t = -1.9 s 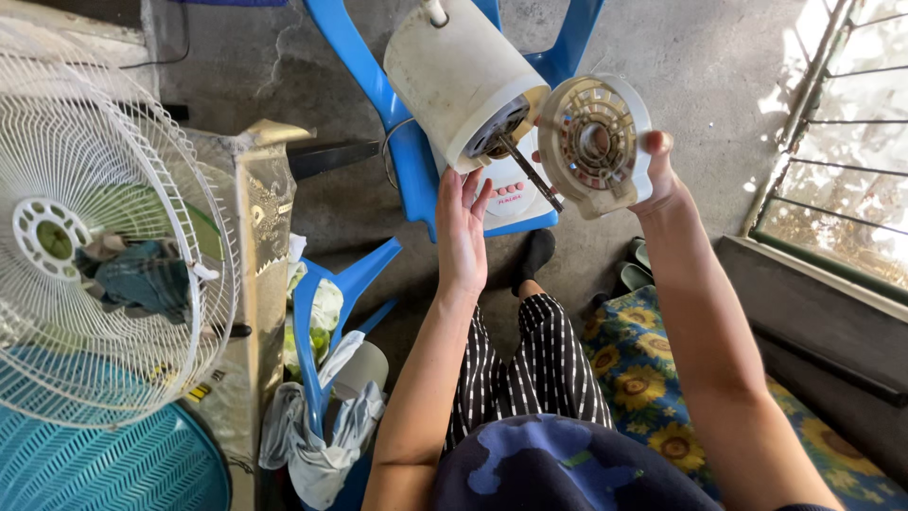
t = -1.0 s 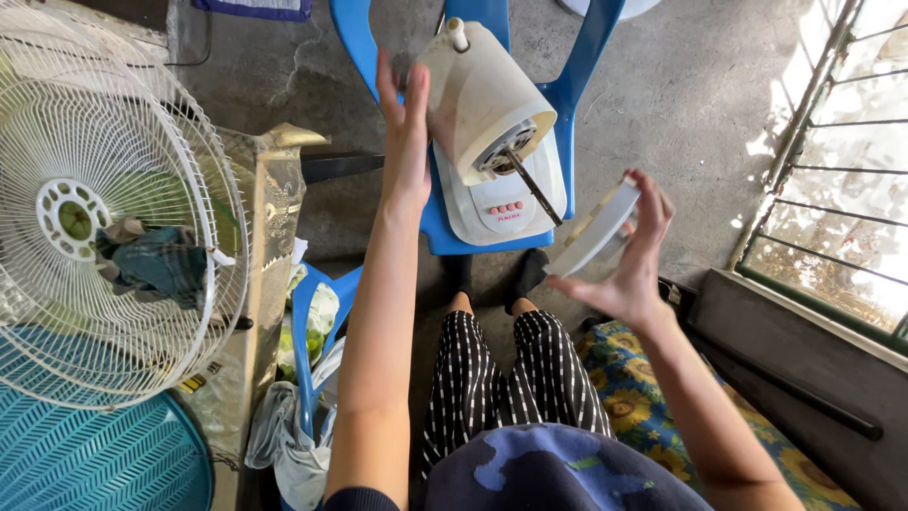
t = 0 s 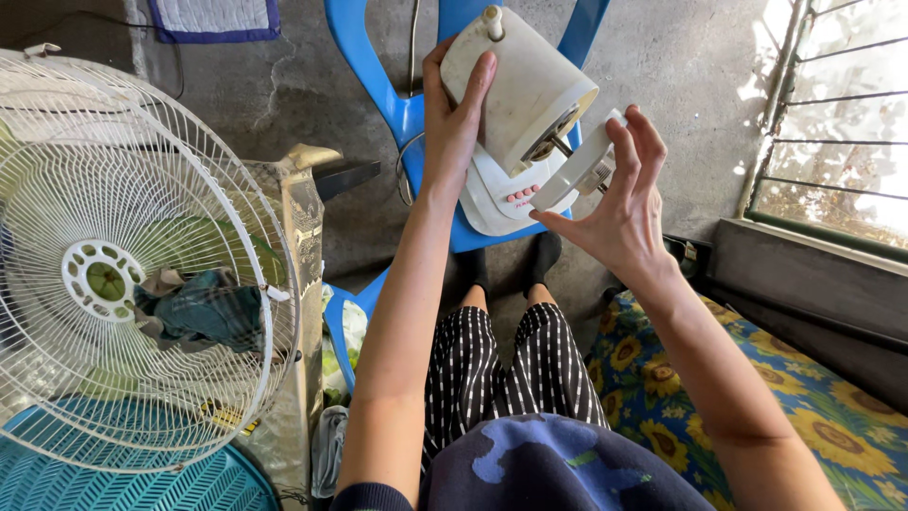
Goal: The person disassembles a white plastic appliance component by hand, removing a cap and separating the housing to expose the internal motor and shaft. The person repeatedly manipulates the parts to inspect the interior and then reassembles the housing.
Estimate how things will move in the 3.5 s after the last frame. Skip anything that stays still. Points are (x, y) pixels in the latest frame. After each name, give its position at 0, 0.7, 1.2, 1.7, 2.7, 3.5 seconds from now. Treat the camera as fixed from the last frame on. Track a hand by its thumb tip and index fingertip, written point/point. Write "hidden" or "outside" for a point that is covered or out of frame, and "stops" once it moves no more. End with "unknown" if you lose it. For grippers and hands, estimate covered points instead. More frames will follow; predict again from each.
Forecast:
white round vented motor cap: (579, 166) (556, 143) (555, 146) (559, 142) (563, 133) (564, 132)
left hand: (489, 57)/(466, 31) (481, 60)/(456, 33) (478, 59)/(455, 32) (488, 62)/(465, 33) (531, 143)/(443, 41) (536, 160)/(443, 44)
right hand: (536, 212)/(618, 118) (515, 197)/(592, 98) (519, 196)/(591, 100) (524, 191)/(590, 96) (528, 192)/(595, 87) (539, 187)/(591, 87)

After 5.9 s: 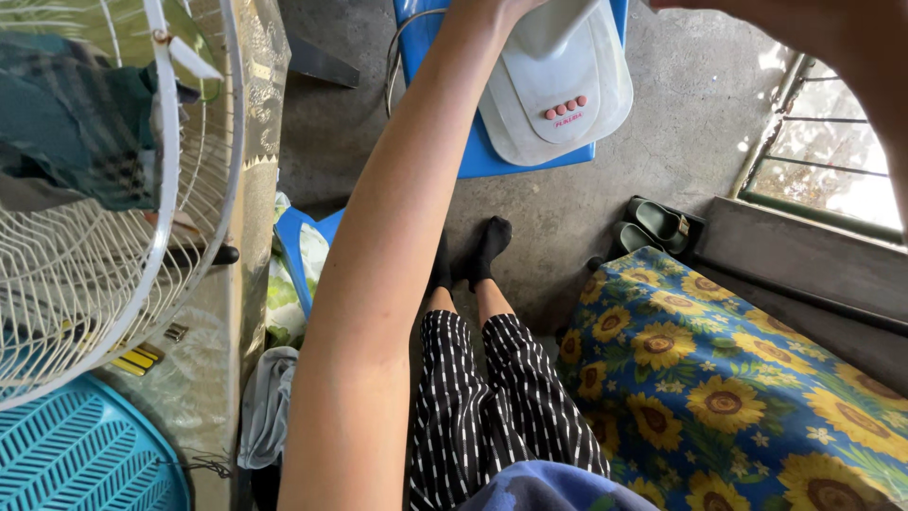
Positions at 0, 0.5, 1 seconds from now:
white fan body with motor housing: (556, 21) (601, 38) (582, 28)
left hand: outside outside (704, 61)/(682, 44)

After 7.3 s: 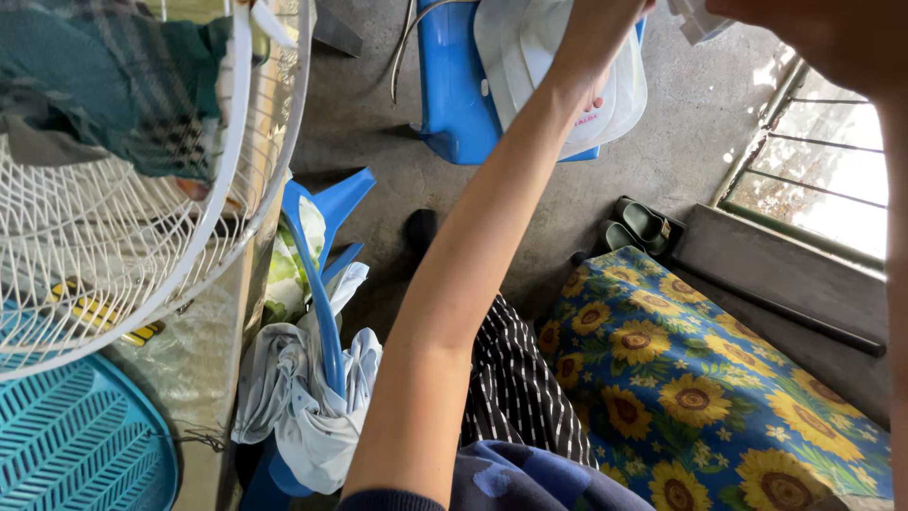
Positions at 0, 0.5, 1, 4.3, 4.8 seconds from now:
white round vented motor cap: hidden (692, 4) (708, 8) (707, 13) (746, 13)

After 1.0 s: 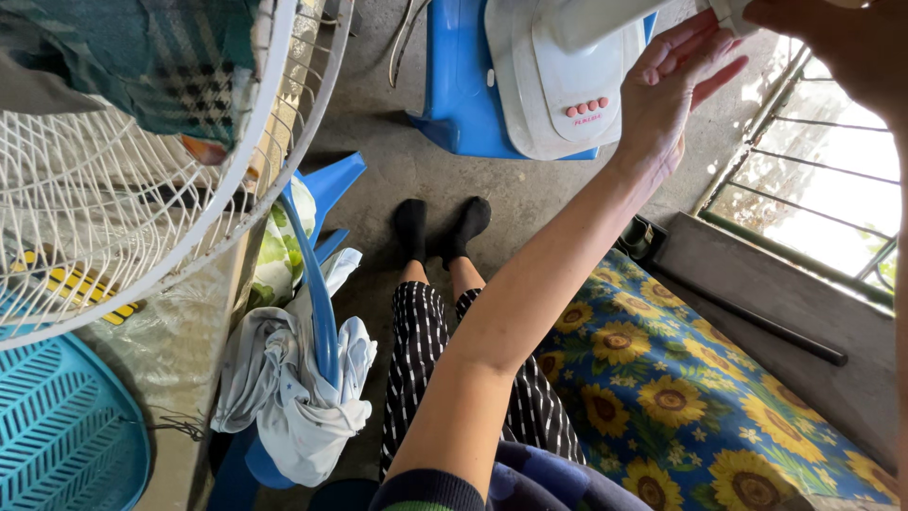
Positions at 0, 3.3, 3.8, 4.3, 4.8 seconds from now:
white round vented motor cap: (738, 13) (751, 17) (769, 21) outside outside
white fan body with motor housing: (596, 20) (590, 27) (589, 30) outside outside
left hand: (729, 40)/(722, 13) (762, 49)/outside (768, 67)/outside (747, 26)/outside outside

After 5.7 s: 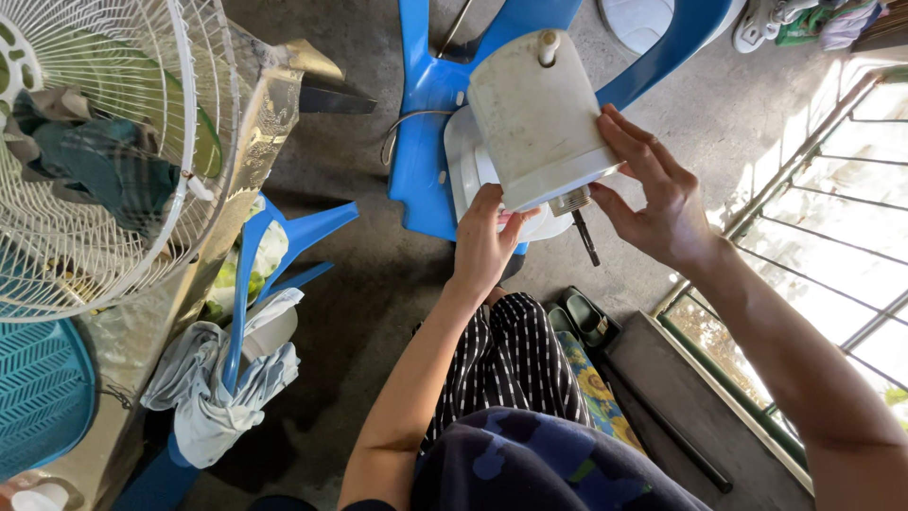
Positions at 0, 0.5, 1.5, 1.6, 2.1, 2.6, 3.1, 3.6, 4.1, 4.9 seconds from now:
white round vented motor cap: (562, 183) (564, 189) (571, 177) (563, 159) (492, 108) (454, 117) (466, 102) (476, 82) (499, 88) (545, 89)
white fan body with motor housing: (536, 111) (539, 118) (547, 96) (544, 77) (510, 51) (495, 76) (497, 52) (499, 27) (489, 25) (513, 17)
left hand: (528, 209)/(518, 198) (542, 240)/(457, 115) (530, 219)/(481, 133) (529, 188)/(469, 117) (421, 123)/(424, 77) (405, 116)/(380, 94) (413, 133)/(370, 106) (474, 142)/(475, 123) (498, 148)/(484, 129) (552, 156)/(469, 63)
right hand: (584, 185)/(603, 119) (586, 189)/(598, 118) (596, 193)/(621, 78) (583, 179)/(608, 61) (599, 88)/outside (552, 152)/(526, 1) (528, 136)/outside (536, 137)/outside (545, 138)/(534, 104) (586, 127)/(593, 103)

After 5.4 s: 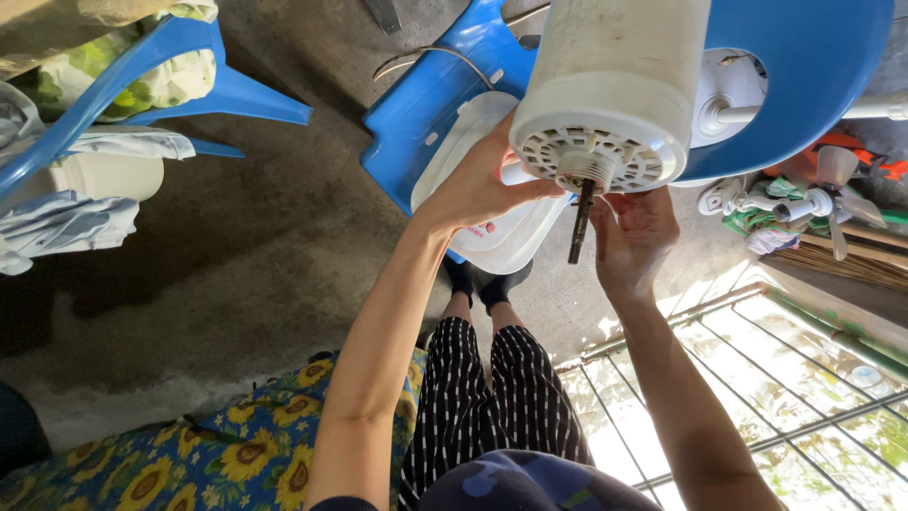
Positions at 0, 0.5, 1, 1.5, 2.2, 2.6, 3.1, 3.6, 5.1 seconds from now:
white round vented motor cap: (596, 150) (595, 162) (590, 168) (597, 181) (601, 180) (621, 186) (627, 177) (722, 121) (802, 127)
white fan body with motor housing: (619, 60) (618, 64) (611, 62) (617, 75) (617, 80) (633, 83) (636, 75) (711, 24) (758, 37)
left hand: (566, 199)/(560, 103) (554, 204)/(539, 112) (563, 208)/(549, 113) (541, 173)/(523, 85) (549, 188)/(536, 103) (567, 203)/(547, 155) (575, 207)/(554, 156) (648, 179)/(618, 129) (700, 171)/(657, 22)
right hand: (595, 196)/(614, 174) (592, 200)/(734, 61) (594, 209)/(703, 30) (601, 218)/(684, 103) (626, 205)/(680, 138) (665, 219)/(757, 29) (653, 207)/(713, 31) (767, 137)/outside (832, 81)/(802, 69)

